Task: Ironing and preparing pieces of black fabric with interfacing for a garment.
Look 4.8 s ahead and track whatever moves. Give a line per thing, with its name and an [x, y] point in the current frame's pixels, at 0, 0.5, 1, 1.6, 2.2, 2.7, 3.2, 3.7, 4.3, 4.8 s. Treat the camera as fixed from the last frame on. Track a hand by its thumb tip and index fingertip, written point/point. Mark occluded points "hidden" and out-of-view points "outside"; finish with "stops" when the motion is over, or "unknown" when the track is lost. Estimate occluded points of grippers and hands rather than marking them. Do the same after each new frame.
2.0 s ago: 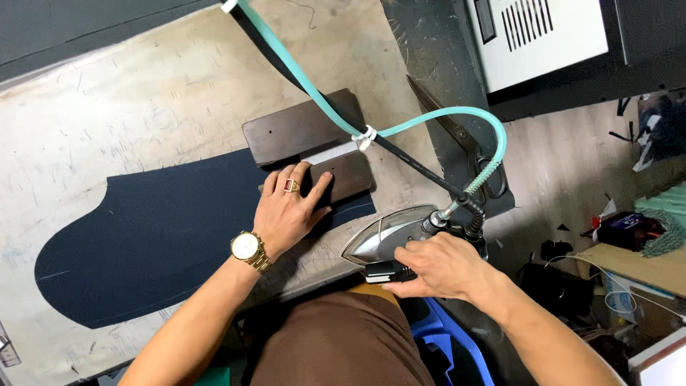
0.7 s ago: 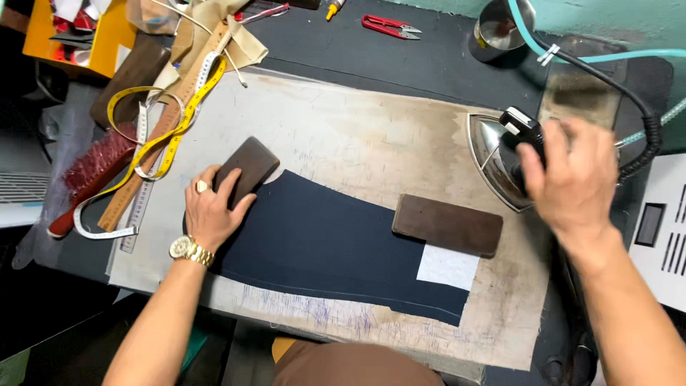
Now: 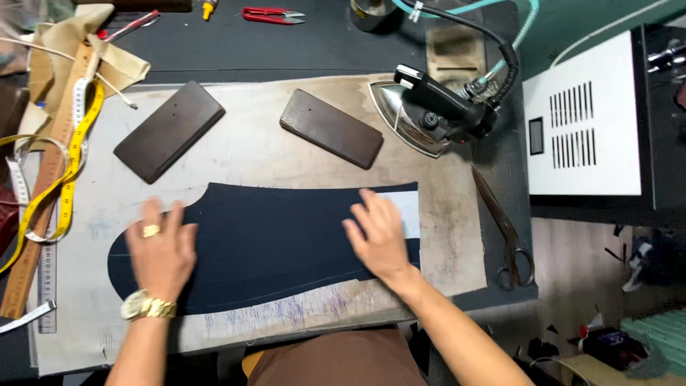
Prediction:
steam iron with black handle: [431, 113] [431, 113] [431, 113] [431, 113] [431, 113] [431, 113] [431, 113] [431, 113] [389, 146] [166, 247]
dark rectangular metal weight: [331, 129] [331, 129] [331, 129] [331, 129] [331, 129] [331, 129] [341, 130] [415, 282] [84, 276] [65, 277]
black fabric sleeve piece with white interfacing: [273, 244] [273, 250] [305, 210] [300, 234] [307, 244] [311, 244] [305, 242] stops
left hand: [190, 224]/[179, 204] [378, 267]/[377, 238] [190, 244]/[186, 227] [174, 223]/[168, 224] [172, 253]/[156, 248] [200, 208]/[192, 188] [330, 156]/[343, 114] [405, 291]/[415, 276] [126, 277]/[86, 274] [111, 285]/[63, 282]
right hand: [352, 218]/[357, 205] [401, 238]/[418, 218] [475, 222]/[453, 205] [414, 228]/[422, 228] [436, 228]/[453, 205] [433, 229]/[439, 217] [454, 130]/[471, 111] [454, 121]/[461, 104] [375, 116]/[388, 129] [128, 269]/[165, 246]

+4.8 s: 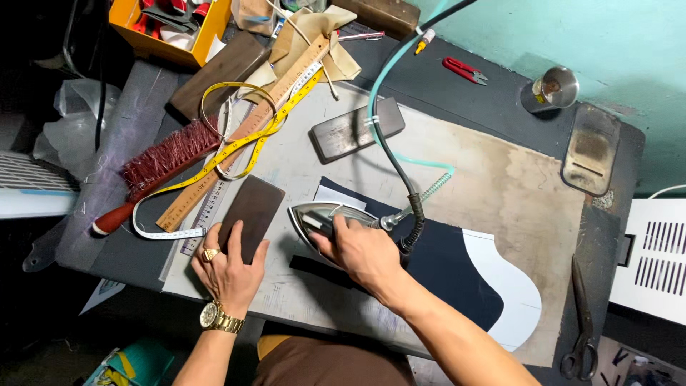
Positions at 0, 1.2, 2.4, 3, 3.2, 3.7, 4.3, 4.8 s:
steam iron with black handle: [343, 229] [429, 234] [444, 244] [374, 267] [417, 249] [507, 257] [426, 276] [476, 285]
dark rectangular metal weight: [357, 130] [357, 130] [357, 130] [357, 130] [357, 130] [355, 118] [342, 258] [366, 257]
dark rectangular metal weight: [249, 221] [321, 199] [314, 201] [312, 202] [312, 208] stops
left hand: [266, 240]/[239, 223] [326, 221]/[319, 197] [338, 187]/[342, 178] [315, 190]/[321, 183] [325, 161]/[331, 150] [356, 143]/[359, 113] [352, 279]/[342, 255] [370, 277]/[366, 259]
right hand: [318, 237]/[344, 229] [409, 237]/[431, 234] [426, 253]/[446, 246] [347, 280]/[369, 270] [400, 242]/[424, 245] [506, 243]/[529, 253] [412, 313]/[419, 287] [466, 279]/[485, 277]

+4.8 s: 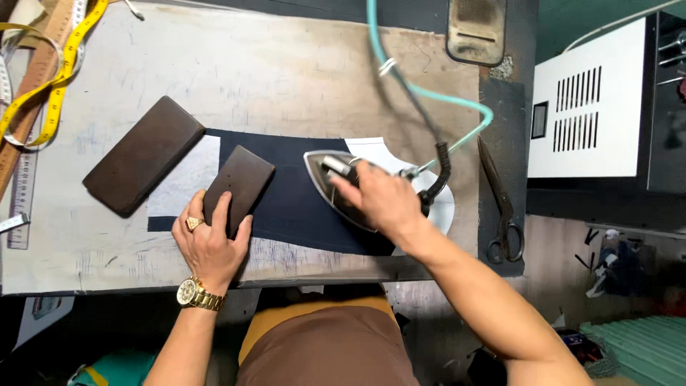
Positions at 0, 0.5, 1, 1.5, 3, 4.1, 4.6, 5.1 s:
steam iron with black handle: [359, 191] [382, 191] [448, 229] [420, 216] [442, 92] stops
dark rectangular metal weight: [233, 195] [234, 197] [234, 195] [229, 198] [247, 24] stops
dark rectangular metal weight: [144, 155] [144, 155] [144, 155] [144, 155] [142, 116] outside outside hidden
black fabric sleeve piece with white interfacing: [302, 193] [302, 193] [302, 193] [302, 193] [302, 193] [289, 194] [40, 69] [215, 198]
large tailor's scissors: [501, 206] [501, 206] [501, 206] [501, 206] [501, 206] [498, 211] [477, 226] [457, 239]
left hand: [248, 217]/[229, 197] [250, 215]/[230, 197] [249, 212]/[231, 194] [248, 212]/[228, 194] [174, 158]/[150, 125] [122, 152]/[121, 153] [173, 161]/[200, 138] [352, 261]/[356, 254]
right hand: [333, 185]/[363, 180] [375, 227]/[394, 203] [439, 251]/[466, 237] [405, 239]/[434, 225] [510, 148]/[507, 145] [494, 242]/[496, 231] unknown

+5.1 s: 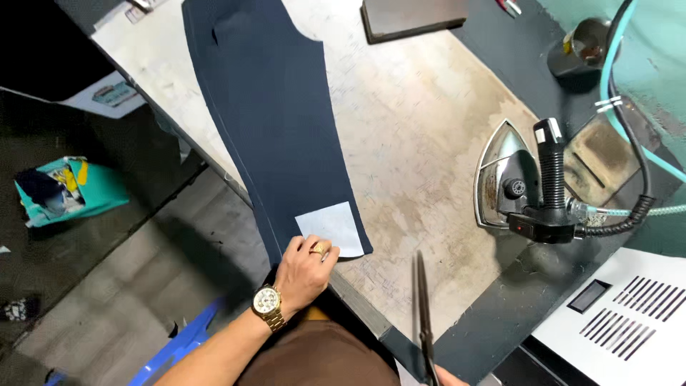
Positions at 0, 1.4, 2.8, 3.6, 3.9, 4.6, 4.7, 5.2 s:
black fabric sleeve piece with white interfacing: [277, 118] [289, 154] [293, 142] [274, 129] stops
large tailor's scissors: [426, 332] [400, 324] [386, 278] [381, 259] [367, 268] [343, 234] [344, 234] [340, 201]
left hand: [325, 250]/[333, 249] [352, 253]/[359, 252] [342, 253]/[350, 249] [271, 218]/[280, 214] [331, 194]/[322, 167] [312, 177]/[317, 168] [310, 175]/[316, 169] [298, 170]/[308, 166]
right hand: [412, 379]/[413, 359] [393, 357]/[391, 357] [360, 299]/[368, 298] [367, 279]/[357, 277] [357, 288]/[352, 284] [310, 247]/[319, 251] [312, 249]/[320, 251] [301, 204]/[311, 212]

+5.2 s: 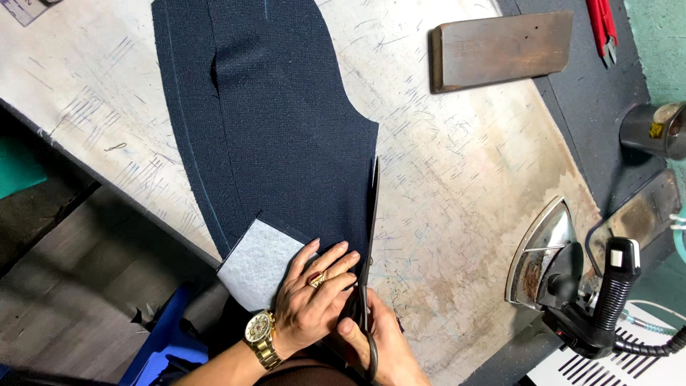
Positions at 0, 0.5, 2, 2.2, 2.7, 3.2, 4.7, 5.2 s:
black fabric sleeve piece with white interfacing: [281, 166] [275, 165] [184, 99] [184, 99] [184, 99] [184, 99] [189, 110] [320, 190]
large tailor's scissors: [367, 270] [367, 243] [394, 361] outside outside outside [490, 371] [474, 382]
red bristle hand brush: hidden hidden outside outside [324, 58] [453, 301] outside outside
left hand: [347, 294]/[353, 277] [339, 289]/[346, 279] outside outside [278, 105]/[296, 53] [428, 329]/[439, 303] [145, 89]/[122, 41] [359, 239]/[370, 224]
right hand: [344, 324]/[341, 302] [343, 301]/[341, 279] [355, 354]/[345, 343] [348, 384]/[336, 367] outside outside [420, 340]/[447, 350] [393, 295]/[426, 282]

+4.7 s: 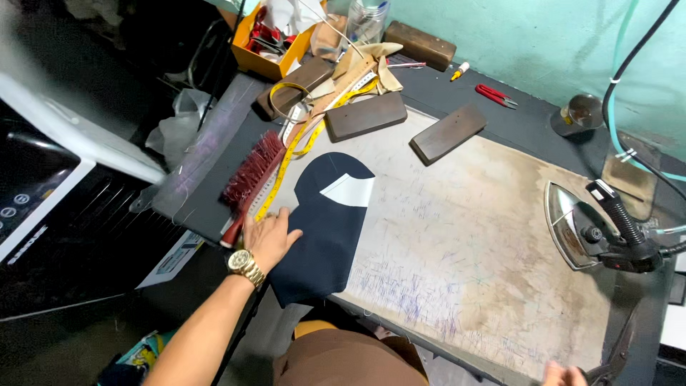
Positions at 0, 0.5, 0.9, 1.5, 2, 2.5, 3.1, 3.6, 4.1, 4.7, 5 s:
dark rectangular metal weight: [448, 134] [448, 134] [448, 134] [448, 134] [448, 134] [448, 134] [448, 134] [448, 134] [448, 134] [507, 91] [493, 164]
black fabric sleeve piece with white interfacing: [322, 231] [398, 243] [412, 253] [419, 253] [410, 253] [437, 262] [466, 220] [460, 197] [436, 227] [458, 214] [458, 214]
large tailor's scissors: [620, 348] [611, 367] stops
left hand: [300, 231]/[286, 215] [429, 247]/[432, 241] [391, 223]/[383, 203] [373, 234]/[364, 237] [377, 233]/[369, 236] [417, 267]/[392, 252] [431, 154]/[427, 169] [358, 210]/[352, 216] [372, 195]/[370, 185] [506, 116]/[510, 73] [493, 186]/[496, 151]
right hand: [548, 358]/[579, 358] [478, 293]/[498, 280] [436, 306]/[445, 286] [448, 336]/[458, 326] [498, 346]/[497, 354] [487, 340]/[498, 328] [531, 271]/[536, 253] [514, 284]/[517, 264] [462, 297]/[475, 288] [452, 230]/[457, 221] [501, 212]/[500, 209]

